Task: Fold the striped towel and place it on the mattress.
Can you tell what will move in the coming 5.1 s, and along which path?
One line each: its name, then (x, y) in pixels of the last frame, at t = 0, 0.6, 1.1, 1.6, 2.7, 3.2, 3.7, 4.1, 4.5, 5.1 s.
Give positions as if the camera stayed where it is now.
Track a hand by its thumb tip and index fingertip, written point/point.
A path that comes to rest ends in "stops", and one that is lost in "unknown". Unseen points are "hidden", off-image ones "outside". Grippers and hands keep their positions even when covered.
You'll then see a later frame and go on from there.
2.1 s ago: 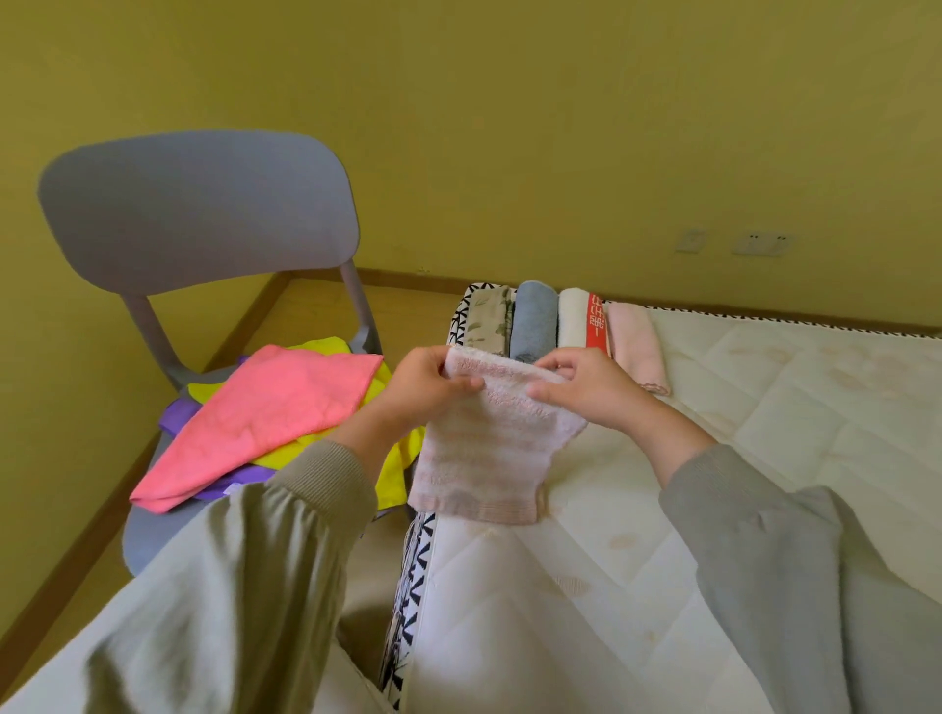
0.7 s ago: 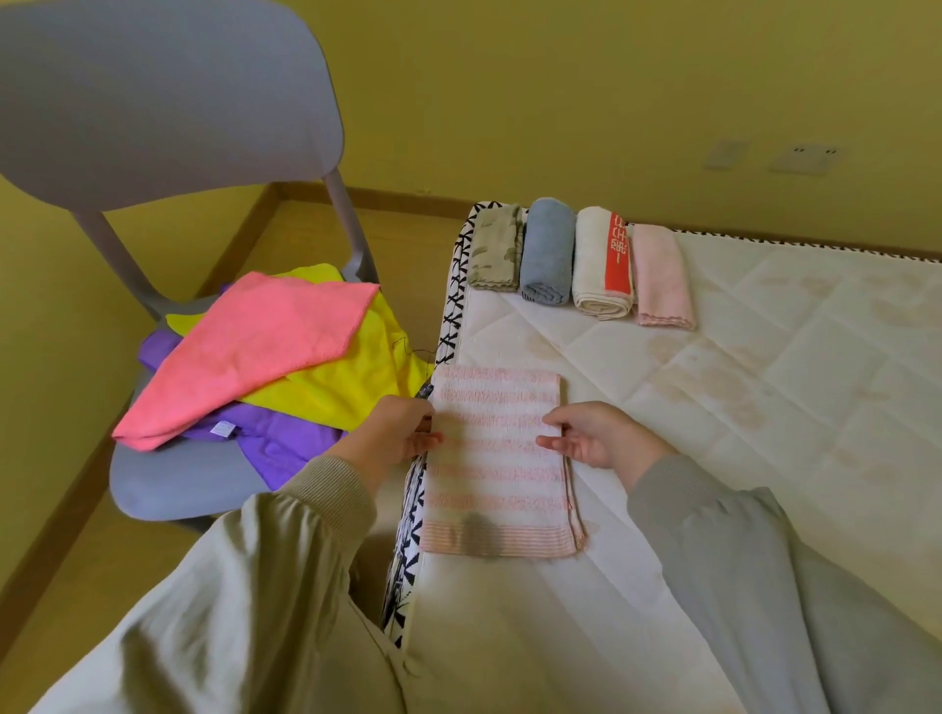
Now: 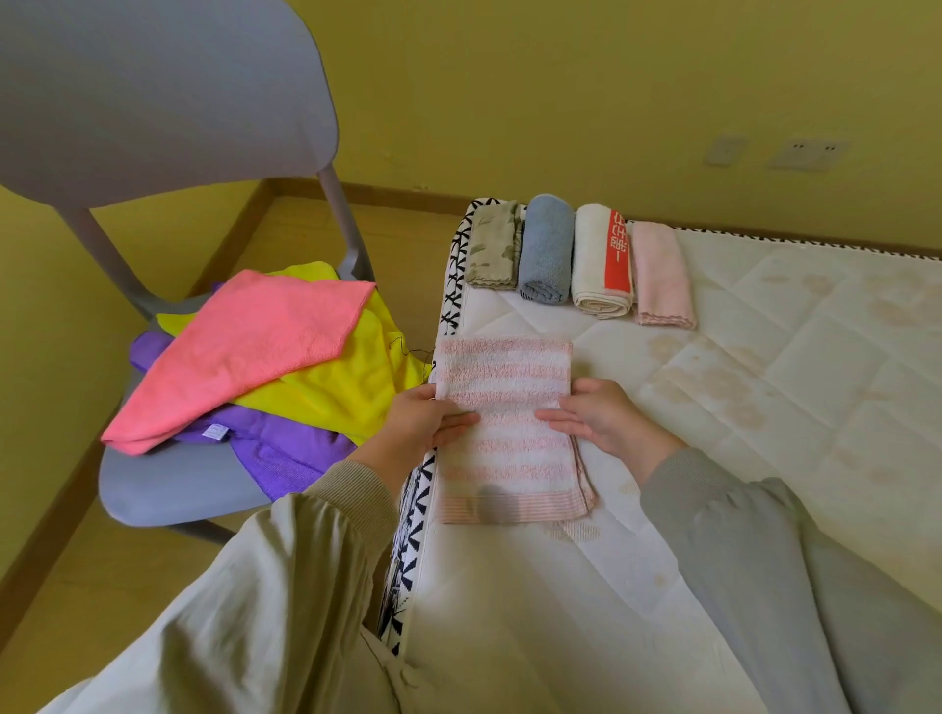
pink and white striped towel: (505, 428) (516, 452) (514, 457) (508, 459) (515, 461) (518, 410) (519, 346) (519, 325) (506, 327) (506, 327)
left hand: (460, 408)/(460, 396) (455, 423)/(442, 407) (459, 468)/(436, 416) (487, 443)/(486, 400) (479, 465)/(435, 404) (481, 403)/(460, 394) (474, 332)/(457, 331) (475, 314)/(457, 286) (506, 339)/(503, 306) (423, 351)/(438, 330)
right hand: (560, 405)/(549, 394) (567, 422)/(575, 404) (565, 451)/(562, 452) (527, 437)/(521, 387) (537, 453)/(555, 449) (544, 412)/(544, 391) (558, 342)/(561, 355) (556, 331)/(566, 337) (534, 339)/(546, 317) (503, 351)/(517, 326)

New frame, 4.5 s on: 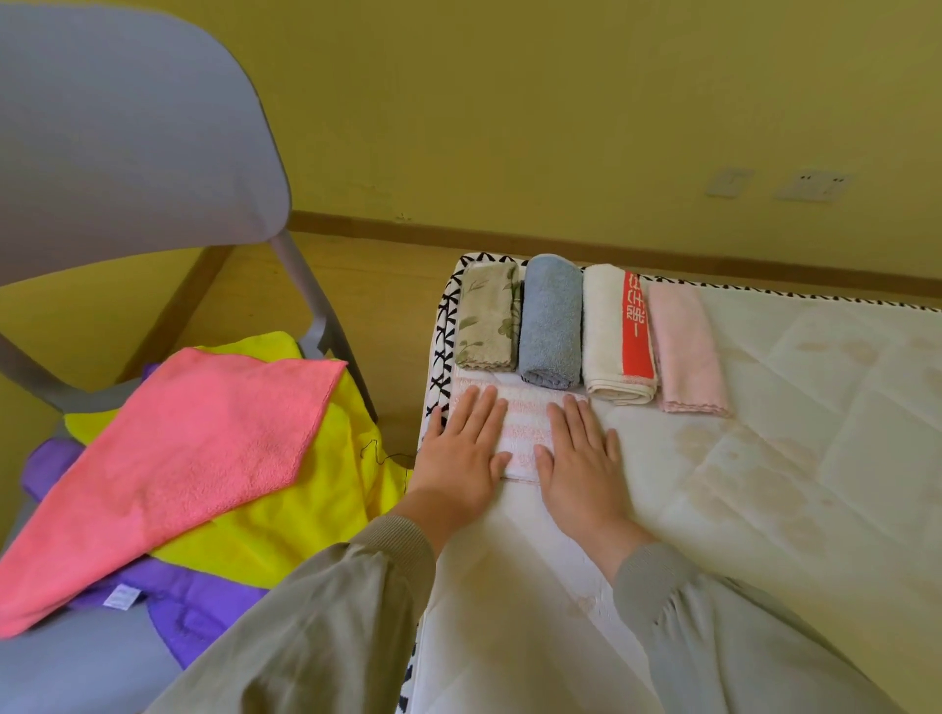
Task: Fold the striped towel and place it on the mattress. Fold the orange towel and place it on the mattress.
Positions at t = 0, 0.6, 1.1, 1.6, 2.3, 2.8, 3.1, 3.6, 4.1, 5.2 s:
coral orange towel: (177, 459) (177, 459) (165, 462) (119, 488) outside hidden hidden hidden hidden hidden
left hand: (507, 447)/(501, 395) (403, 467)/(422, 433) (284, 473)/(256, 461) (205, 409)/(190, 436) unknown
right hand: (541, 442)/(553, 405) (504, 463)/(520, 425) (336, 488)/(354, 437) (339, 484)/(359, 417) unknown

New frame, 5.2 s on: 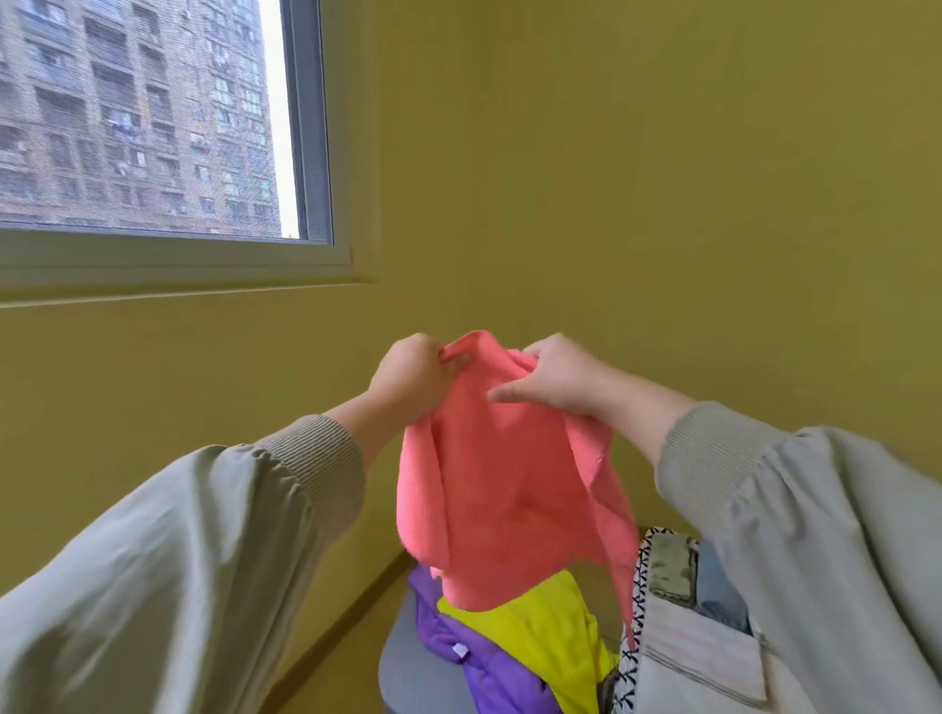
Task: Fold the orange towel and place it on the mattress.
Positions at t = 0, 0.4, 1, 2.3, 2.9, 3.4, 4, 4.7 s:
coral orange towel: (508, 478) (503, 461) (527, 509) (482, 547) (578, 528) (678, 603) outside outside
left hand: (463, 351)/(434, 380) (425, 399)/(422, 408) (428, 372)/(432, 383) (514, 414)/(505, 433) (442, 421)/(445, 435) (581, 476)/(590, 497) (607, 568)/(608, 571) (623, 571)/(630, 573)
right hand: (485, 396)/(522, 389) (588, 377)/(586, 387) (586, 430)/(590, 421) (552, 393)/(550, 402) (677, 386)/(679, 399) (862, 443)/(839, 457) (840, 591)/(838, 598) (816, 590)/(798, 593)

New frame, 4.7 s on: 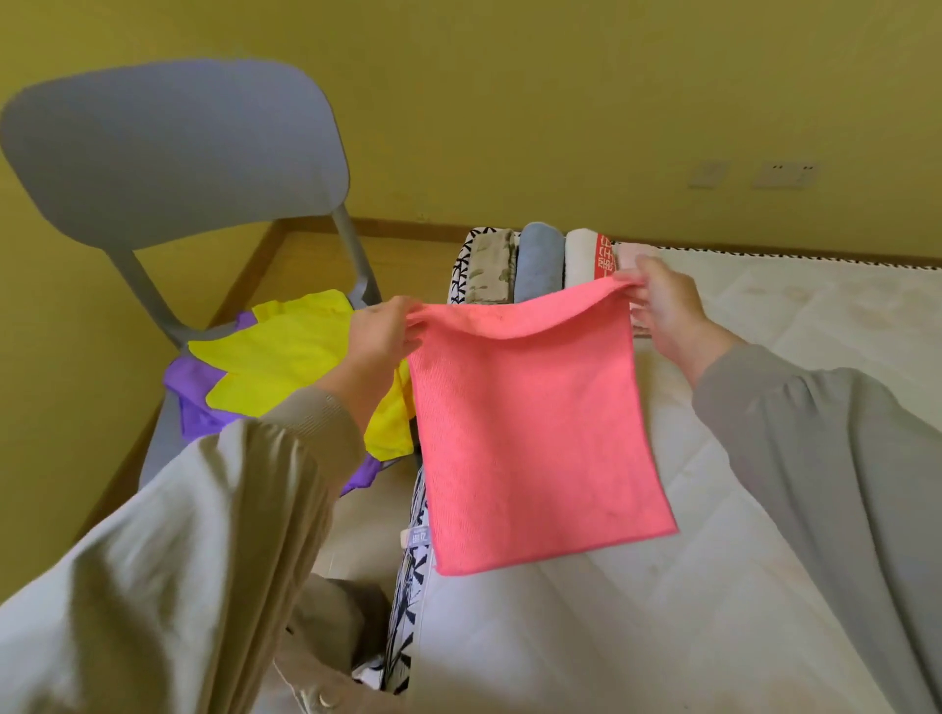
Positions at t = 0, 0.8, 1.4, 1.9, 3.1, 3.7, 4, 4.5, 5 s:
coral orange towel: (533, 431) (538, 468) (538, 485) (527, 482) (527, 482) (527, 482) (527, 482) (527, 482) (543, 479)
left hand: (414, 304)/(423, 304) (434, 501)/(447, 490) (425, 563)/(450, 567) (468, 530)/(463, 511) (471, 486)/(464, 477) (482, 456)/(464, 411) (473, 465)/(446, 420) (489, 517)/(478, 460) (490, 511)/(479, 459)
right hand: (631, 265)/(612, 274) (656, 452)/(640, 443) (667, 516)/(656, 520) (623, 510)/(610, 484) (529, 451)/(535, 413) (530, 452)/(534, 415) (528, 451)/(533, 411) (560, 440)/(571, 403) (609, 422)/(627, 389)

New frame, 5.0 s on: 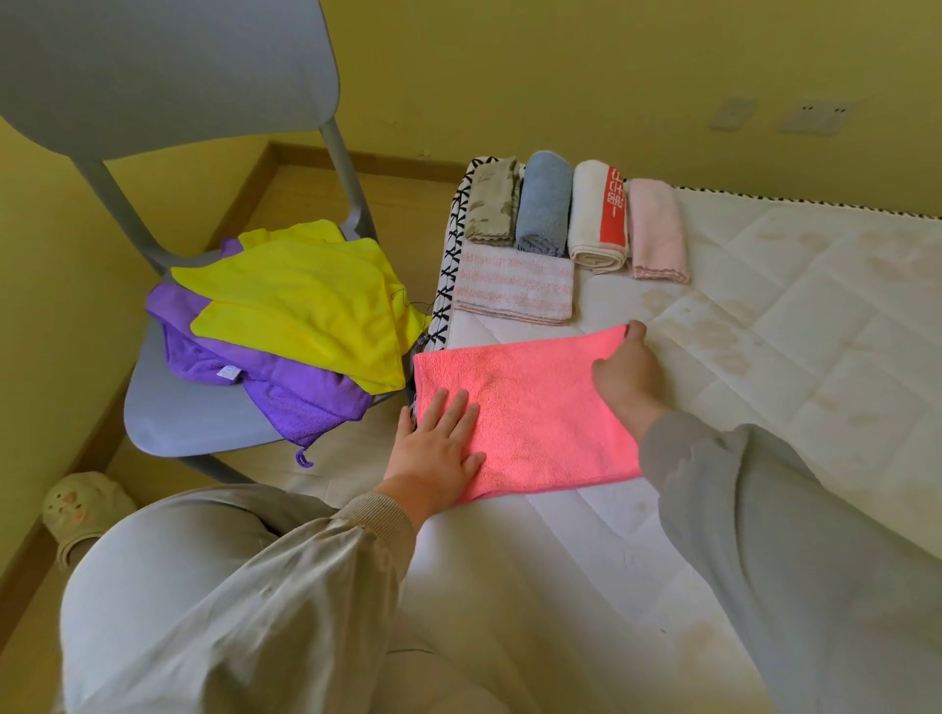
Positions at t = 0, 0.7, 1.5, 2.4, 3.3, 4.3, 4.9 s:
coral orange towel: (537, 414) (500, 419) (454, 315) (527, 473) (528, 480) (519, 472) (521, 466)
left hand: (482, 445)/(474, 394) (492, 420)/(488, 409) (394, 245)/(398, 239) (411, 384)/(407, 365) (452, 355)/(448, 348) (451, 337)/(442, 334) (450, 346)/(447, 359)
right hand: (609, 361)/(630, 329) (520, 328)/(508, 289) (560, 182)/(569, 227) (572, 360)/(588, 332) (567, 361)/(564, 342) (561, 347)/(566, 347) (573, 372)/(573, 366)

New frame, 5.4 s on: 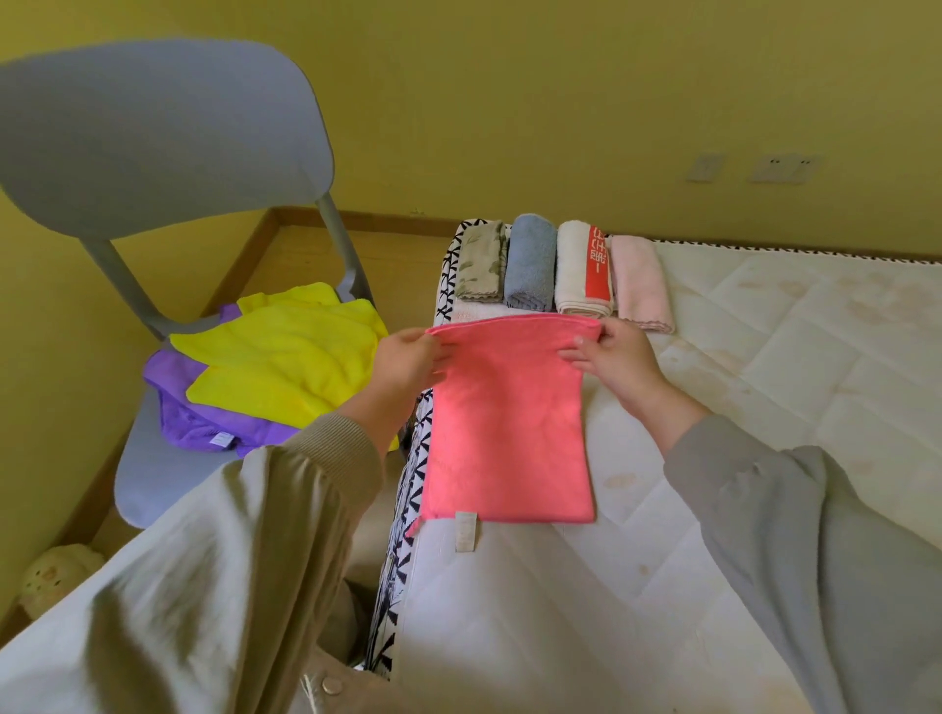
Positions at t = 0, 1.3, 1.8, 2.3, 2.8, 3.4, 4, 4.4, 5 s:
coral orange towel: (509, 418) (508, 462) (507, 463) (507, 464) (510, 464) (510, 464) (524, 458) (495, 477) (499, 478)
left hand: (432, 344)/(453, 338) (429, 484)/(425, 433) (430, 487)/(444, 471) (433, 492)/(448, 479) (468, 430)/(477, 399) (480, 456)/(466, 410) (465, 440)/(463, 439) (438, 501)/(414, 530) (495, 502)/(491, 449)
right hand: (578, 342)/(576, 341) (579, 488)/(570, 479) (575, 497)/(564, 489) (578, 501)/(566, 493) (556, 443)/(549, 412) (551, 439)/(570, 406) (569, 424)/(567, 428) (511, 378)/(512, 357) (545, 445)/(559, 480)

